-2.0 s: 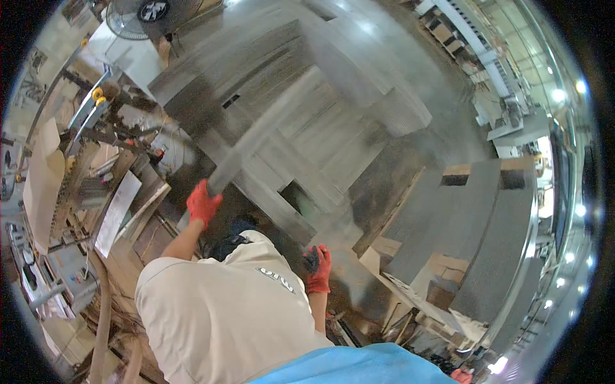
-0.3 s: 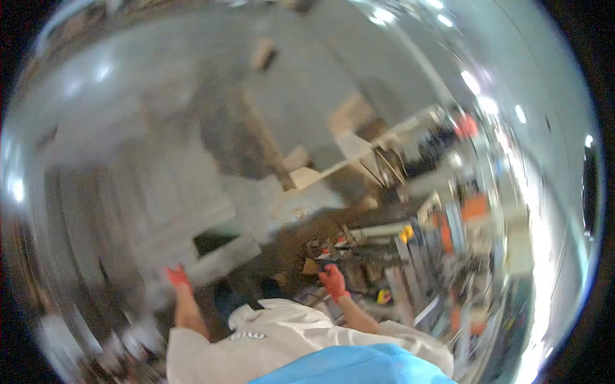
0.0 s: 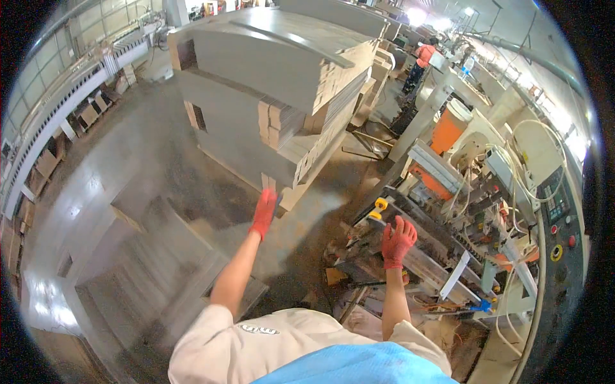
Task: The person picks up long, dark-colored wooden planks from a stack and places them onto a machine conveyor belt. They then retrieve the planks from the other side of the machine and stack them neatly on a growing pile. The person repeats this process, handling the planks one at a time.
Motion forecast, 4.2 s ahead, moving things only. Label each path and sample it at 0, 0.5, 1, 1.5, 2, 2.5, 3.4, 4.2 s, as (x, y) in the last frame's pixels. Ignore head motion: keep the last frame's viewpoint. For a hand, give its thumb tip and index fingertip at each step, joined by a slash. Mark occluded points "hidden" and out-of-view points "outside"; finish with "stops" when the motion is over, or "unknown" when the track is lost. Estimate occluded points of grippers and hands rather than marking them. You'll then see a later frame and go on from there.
long dark gray wooden plank: (290, 41) (287, 42) (365, 97) (369, 114) (363, 200) (397, 198) (394, 187) (393, 185)
short white flat strip: (455, 275) (455, 275) (455, 275) (455, 275) (455, 275) (455, 273) (450, 254) (450, 254)
left hand: (268, 195)/(268, 189) (325, 53)/(329, 61) (355, 86)/(367, 89) (342, 166)/(329, 154) (334, 201)/(336, 178) (356, 184)/(355, 168) (364, 170)/(365, 158) (364, 171)/(366, 158)
right hand: (387, 222)/(395, 214) (388, 220)/(393, 218) (393, 222)/(395, 222) (430, 214)/(432, 203) (430, 249)/(428, 244) (439, 281)/(447, 287) (438, 275)/(449, 262) (438, 274)/(451, 260)

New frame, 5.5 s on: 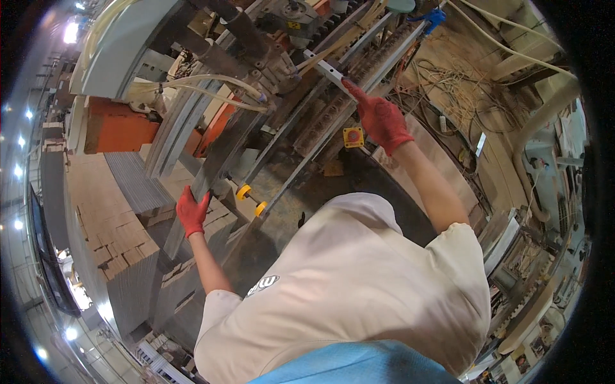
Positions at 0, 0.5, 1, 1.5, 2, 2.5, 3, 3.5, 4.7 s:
long dark gray wooden plank: (227, 147) (220, 143) (222, 145) (228, 143) (288, 242) (342, 317) (381, 364) (387, 359) hidden
short white flat strip: (332, 75) (334, 79) (337, 80) (366, 74) (372, 81) stops
left hand: (207, 192)/(191, 191) (209, 190)/(191, 181) (207, 190)/(189, 179) (210, 197)/(194, 185) (301, 295)/(280, 298) (399, 306)/(397, 315) (402, 349)/(408, 352) (411, 344)/(426, 339) (321, 262)/(310, 266)
right hand: (368, 108)/(347, 82) (359, 105)/(344, 79) (360, 103)/(346, 80) (369, 90)/(373, 65) (329, 180)/(320, 162) (314, 325)/(312, 326) (342, 281)/(341, 280) (341, 243)/(339, 242) (286, 221)/(273, 214)

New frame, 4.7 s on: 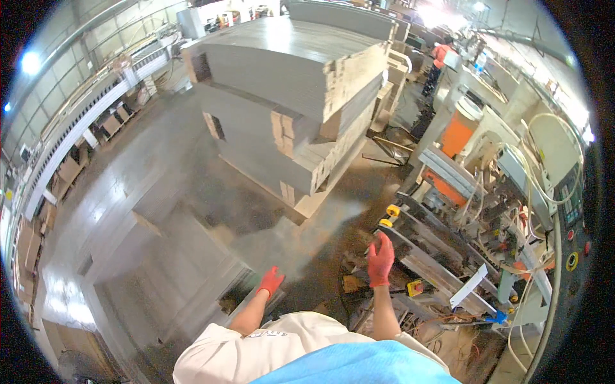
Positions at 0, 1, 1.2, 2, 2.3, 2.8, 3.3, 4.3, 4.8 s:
bundle of gray wooden planks: (336, 17) (336, 17) (336, 17) (336, 17) (336, 17) (336, 17) (346, 33) stops
left hand: (285, 277)/(276, 266) (308, 56)/(292, 45) (310, 59)/(297, 48) (280, 69)/(268, 58) (318, 23)/(309, 14) (369, 19)/(358, 26) (379, 20)/(377, 24) (388, 34)/(383, 34) (351, 14)/(345, 17)
right hand: (374, 244)/(380, 234) (354, 130)/(358, 122) (360, 117)/(363, 111) (396, 53)/(398, 51) (394, 48)/(396, 45) (390, 48)/(390, 45) (390, 47)/(388, 45) (394, 46)/(394, 45) (395, 45)/(397, 41)

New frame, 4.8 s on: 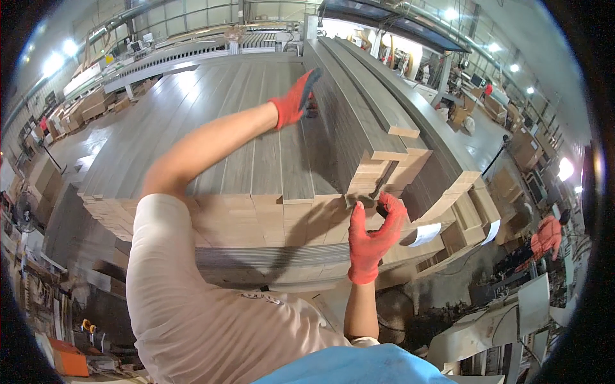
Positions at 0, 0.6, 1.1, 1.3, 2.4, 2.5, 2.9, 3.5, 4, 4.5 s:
bundle of gray wooden planks: (341, 113) (350, 136) (357, 138) (355, 134) (349, 146) (351, 147) (358, 151) (374, 165) (375, 173) (368, 151)
left hand: (317, 73)/(321, 79) (330, 70)/(338, 76) (334, 69)/(337, 89) (325, 66)/(311, 85) (320, 217)/(343, 199) (295, 252)/(321, 251) (325, 254)/(353, 253) (309, 255)/(344, 232) (306, 244)/(336, 210) (320, 103)/(326, 112)
right hand: (362, 205)/(381, 197) (327, 199)/(356, 191) (366, 214)/(347, 215) (356, 198)/(341, 208) (337, 207)/(391, 190) (341, 206)/(392, 190) (347, 210)/(382, 205) (356, 228)/(390, 214) (357, 236)/(398, 216) (350, 226)/(397, 214)

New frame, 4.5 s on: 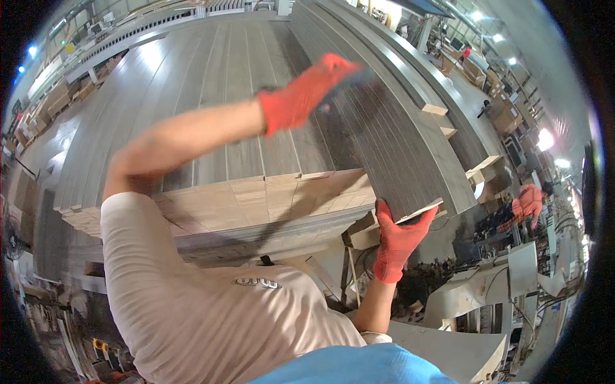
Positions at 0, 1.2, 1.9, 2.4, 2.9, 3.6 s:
bundle of gray wooden planks: (380, 117) (355, 104) (349, 104) (342, 116) (337, 94) (302, 82)
left hand: (354, 68)/(353, 78) (388, 74)/(407, 44) (413, 97)/(451, 72) (389, 120)/(443, 93) (357, 168)/(419, 156) (225, 173)/(294, 160)
right hand: (378, 201)/(421, 188) (365, 202)/(406, 187) (365, 204)/(406, 186) (351, 206)/(395, 187) (341, 206)/(377, 193) (218, 227)/(268, 203)

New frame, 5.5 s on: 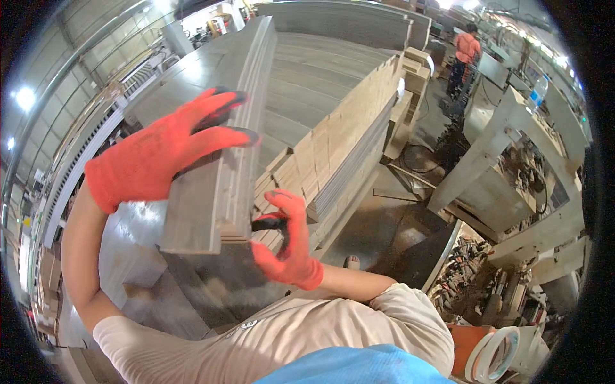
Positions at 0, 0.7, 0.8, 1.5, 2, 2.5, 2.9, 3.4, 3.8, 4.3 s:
bundle of gray wooden planks: (229, 120) (227, 71) stops
bundle of gray wooden planks: (336, 29) (336, 29) (336, 29) (324, 32) (322, 35) (331, 36) (325, 36) (324, 45) (319, 61) (307, 69)
left hand: (195, 160)/(242, 141) (381, 28)/outside (390, 30)/outside (404, 37)/(398, 13) (400, 32)/(394, 8) (401, 35)/(393, 12) (394, 28)/(395, 14) (395, 55)/(402, 37) (389, 89)/(404, 61) (340, 147)/(378, 98)
right hand: (254, 238)/(273, 195) (407, 64)/(405, 62) (405, 61)/(402, 59) (404, 58)/(400, 57) (410, 57)/(403, 53) (390, 54)/(393, 49) (383, 59)/(388, 54) (378, 91)/(391, 84) (356, 137)/(379, 123) (309, 184)/(349, 166)

